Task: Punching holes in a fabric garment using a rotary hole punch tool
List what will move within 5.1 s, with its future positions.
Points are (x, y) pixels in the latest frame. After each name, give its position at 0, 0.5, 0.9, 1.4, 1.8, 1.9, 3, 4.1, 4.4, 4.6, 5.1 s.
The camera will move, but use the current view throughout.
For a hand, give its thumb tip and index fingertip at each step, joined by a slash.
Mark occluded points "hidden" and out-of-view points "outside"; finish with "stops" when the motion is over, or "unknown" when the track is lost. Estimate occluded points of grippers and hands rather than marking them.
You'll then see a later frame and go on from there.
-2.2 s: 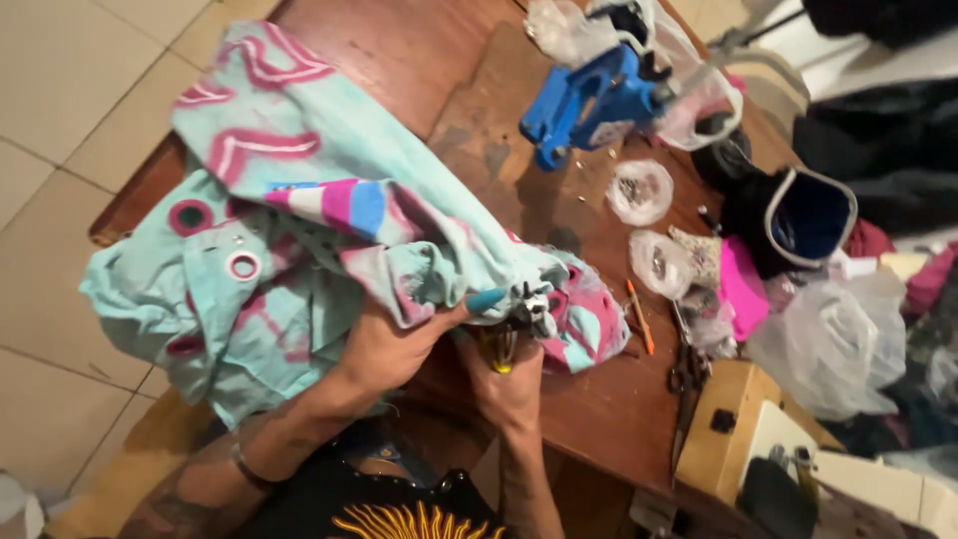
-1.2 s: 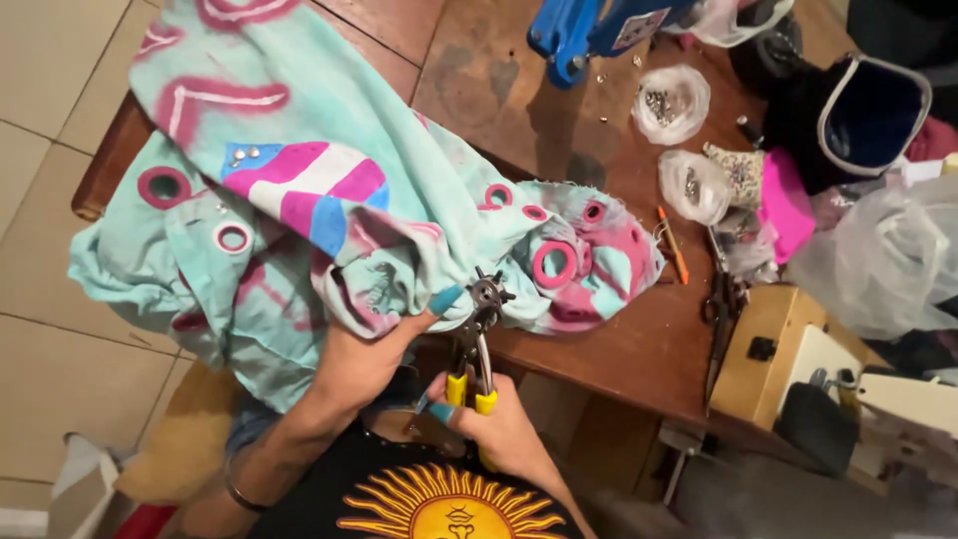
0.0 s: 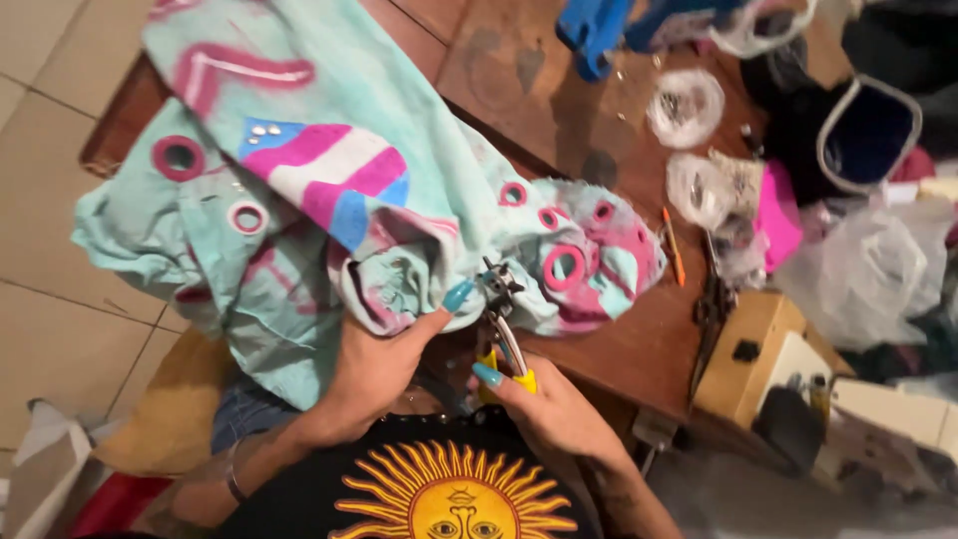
yellow-handled rotary hole punch: (501, 332) (488, 325) (478, 331) (476, 316) (477, 319) (476, 319) (484, 328) stops
left hand: (445, 310)/(396, 265) (434, 299)/(431, 264) (438, 273)/(417, 233) (437, 289)/(368, 251) (438, 287)/(387, 235) (430, 294)/(386, 258) (439, 304)/(399, 245) (431, 301)/(382, 286) (430, 302)/(355, 229) (430, 302)/(369, 229) (432, 296)/(419, 268)
right hand: (480, 373)/(471, 395) (462, 358)/(451, 374) (459, 363)/(453, 384) (461, 356)/(440, 362) (457, 347)/(449, 372) (454, 346)/(473, 379) (472, 354)/(461, 371) (460, 352)/(452, 381) (464, 349)/(457, 383) (461, 347)/(439, 373) (459, 348)/(448, 373)

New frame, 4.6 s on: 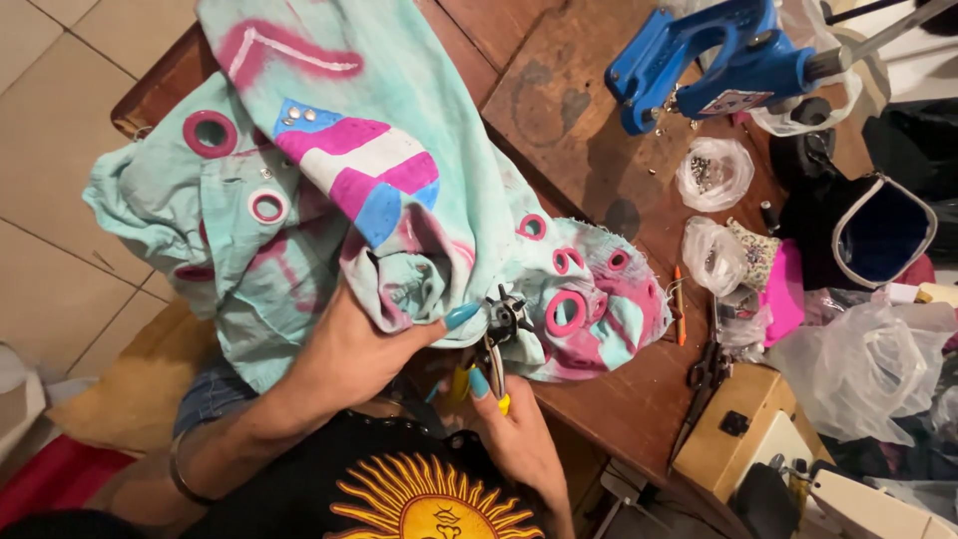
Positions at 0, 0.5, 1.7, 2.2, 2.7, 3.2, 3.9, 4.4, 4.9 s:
left hand: (447, 324)/(397, 237) (450, 318)/(439, 285) (448, 327)/(377, 253) (451, 320)/(400, 252) (433, 318)/(453, 290) (445, 319)/(363, 234) (429, 320)/(423, 320) (448, 316)/(384, 225) (441, 331)/(382, 250)
right hand: (471, 377)/(439, 398) (467, 376)/(448, 399) (469, 370)/(440, 397) (462, 361)/(445, 417) (464, 370)/(469, 408) (463, 370)/(449, 398) (465, 365)/(477, 416) (457, 379)/(452, 416) (469, 385)/(436, 404)

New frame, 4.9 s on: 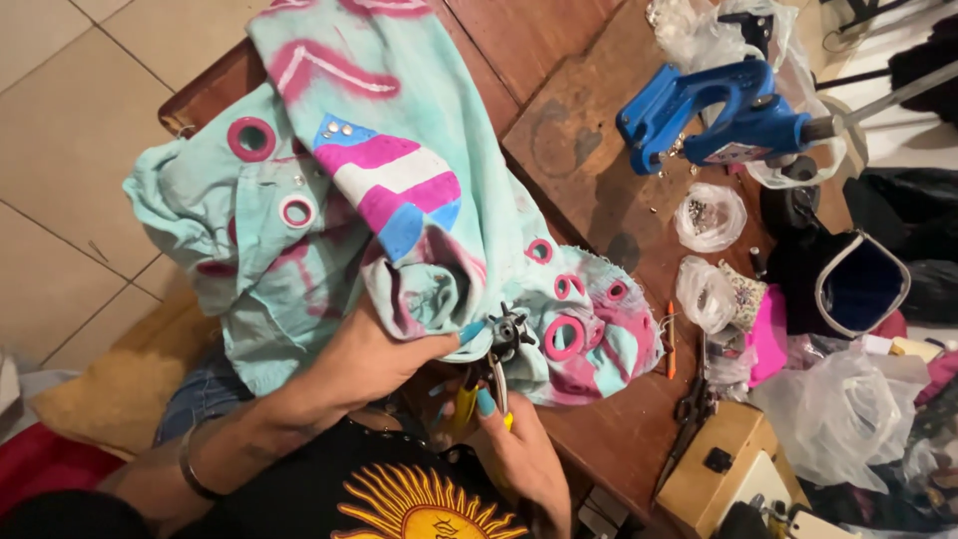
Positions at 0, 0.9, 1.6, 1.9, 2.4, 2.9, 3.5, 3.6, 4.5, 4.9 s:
left hand: (454, 342)/(403, 260) (470, 333)/(466, 290) (475, 310)/(430, 258) (466, 327)/(436, 297) (446, 347)/(458, 324) (461, 332)/(424, 290) (458, 322)/(427, 274) (457, 324)/(421, 277) (477, 327)/(434, 277) (468, 324)/(409, 263)
right hand: (480, 396)/(443, 414) (486, 384)/(459, 414) (483, 388)/(472, 428) (484, 388)/(449, 413) (483, 387)/(447, 422) (487, 395)/(443, 422) (485, 391)/(448, 424) (486, 392)/(438, 413) (463, 396)/(442, 409) (462, 390)/(452, 422)

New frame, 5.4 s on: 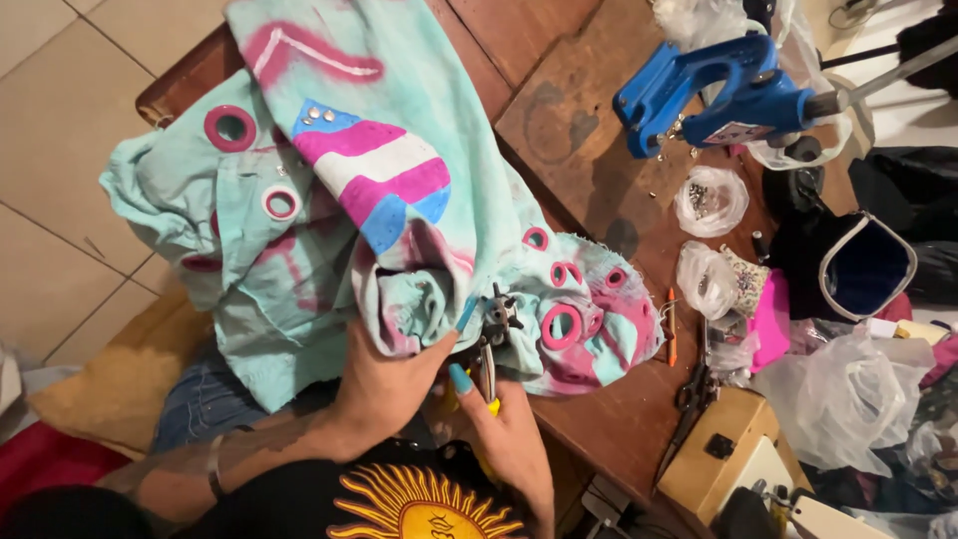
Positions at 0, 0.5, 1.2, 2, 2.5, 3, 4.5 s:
yellow-handled rotary hole punch: (485, 359) (482, 362) (485, 364) (487, 365) (486, 369) (501, 371) (522, 377)
left hand: (449, 330)/(379, 274) (450, 336)/(384, 263) (448, 337)/(387, 274) (449, 341)/(378, 265) (477, 336)/(470, 310) (453, 329)/(432, 271) (480, 317)/(478, 275)
right hand: (453, 374)/(444, 414) (450, 381)/(468, 428) (456, 380)/(447, 419) (458, 376)/(470, 419) (437, 398)/(439, 388) (466, 437)/(453, 391) (519, 442)/(510, 407)

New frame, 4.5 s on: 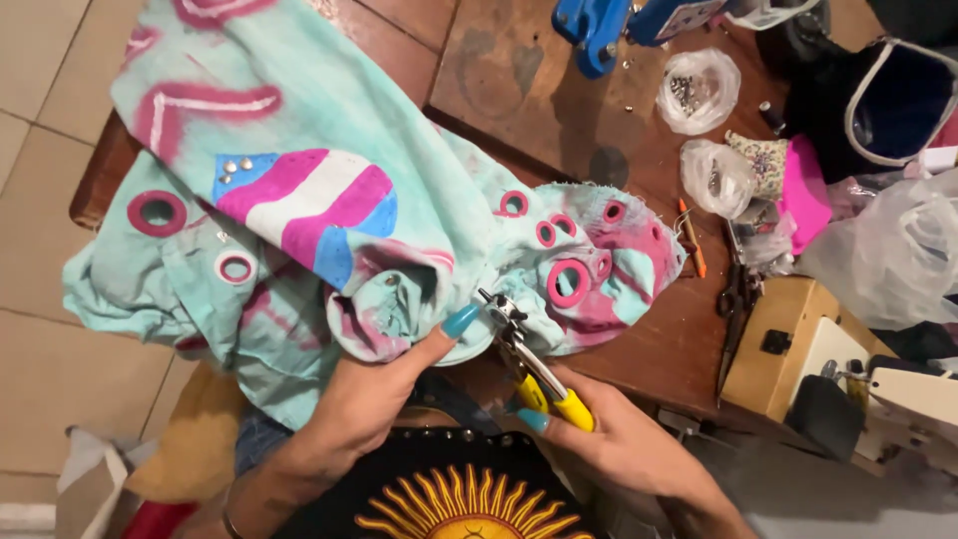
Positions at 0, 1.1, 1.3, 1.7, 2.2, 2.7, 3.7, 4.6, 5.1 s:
mint green painted garment with pink eyelets: (338, 252) (379, 255) (419, 288) (414, 300) (388, 282) (373, 267) (410, 277) (407, 271) (398, 269)
yellow-handled rotary hole punch: (527, 359) (572, 423) (589, 428) (564, 427) (734, 363) (505, 206) (563, 186) stops
left hand: (454, 326)/(446, 278) (429, 341)/(436, 302) (421, 345)/(483, 311) (404, 380)/(481, 322) (469, 365)/(461, 309) (392, 365)/(388, 320) (409, 354)/(442, 318) (442, 337)/(413, 286) (457, 353)/(407, 288)
right hand: (537, 427)/(524, 391) (573, 470)/(566, 477) (586, 478)/(547, 436) (562, 469)/(532, 443) (644, 387)/(694, 325) (509, 245)/(548, 183) (558, 234)/(601, 175) stops

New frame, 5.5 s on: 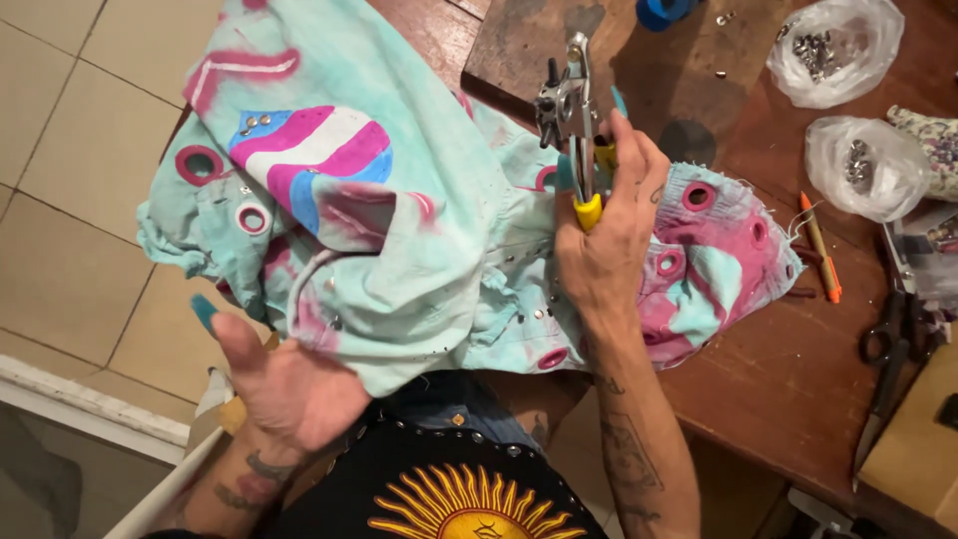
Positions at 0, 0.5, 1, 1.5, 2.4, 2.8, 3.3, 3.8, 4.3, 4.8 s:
mint green painted garment with pink eyelets: (386, 217) (385, 233) (388, 237) (424, 243) (411, 229) (426, 226) (419, 223) (427, 222) (437, 227) (435, 235)
yellow-handled rotary hole punch: (579, 132) (661, 141) (804, 347) (546, 468) (492, 401) (510, 379) (491, 375) (527, 381) (484, 416) (480, 440)
left hand: (214, 324)/(387, 254) (211, 412)/(368, 282) (340, 410)/(391, 274) (494, 283)/(529, 240) (419, 276)/(516, 270) (445, 305)/(485, 256) (434, 300)/(446, 270) (476, 327)/(489, 302) (457, 320)/(447, 297) (476, 341)/(466, 319)
right hand: (572, 192)/(619, 112) (608, 175)/(618, 161) (706, 369)/(746, 315) outside/(496, 465) (471, 477)/(432, 459) (484, 437)/(480, 467) (464, 447)/(449, 454) (501, 455)/(459, 433) (463, 491)/(429, 481) outside/(419, 479)

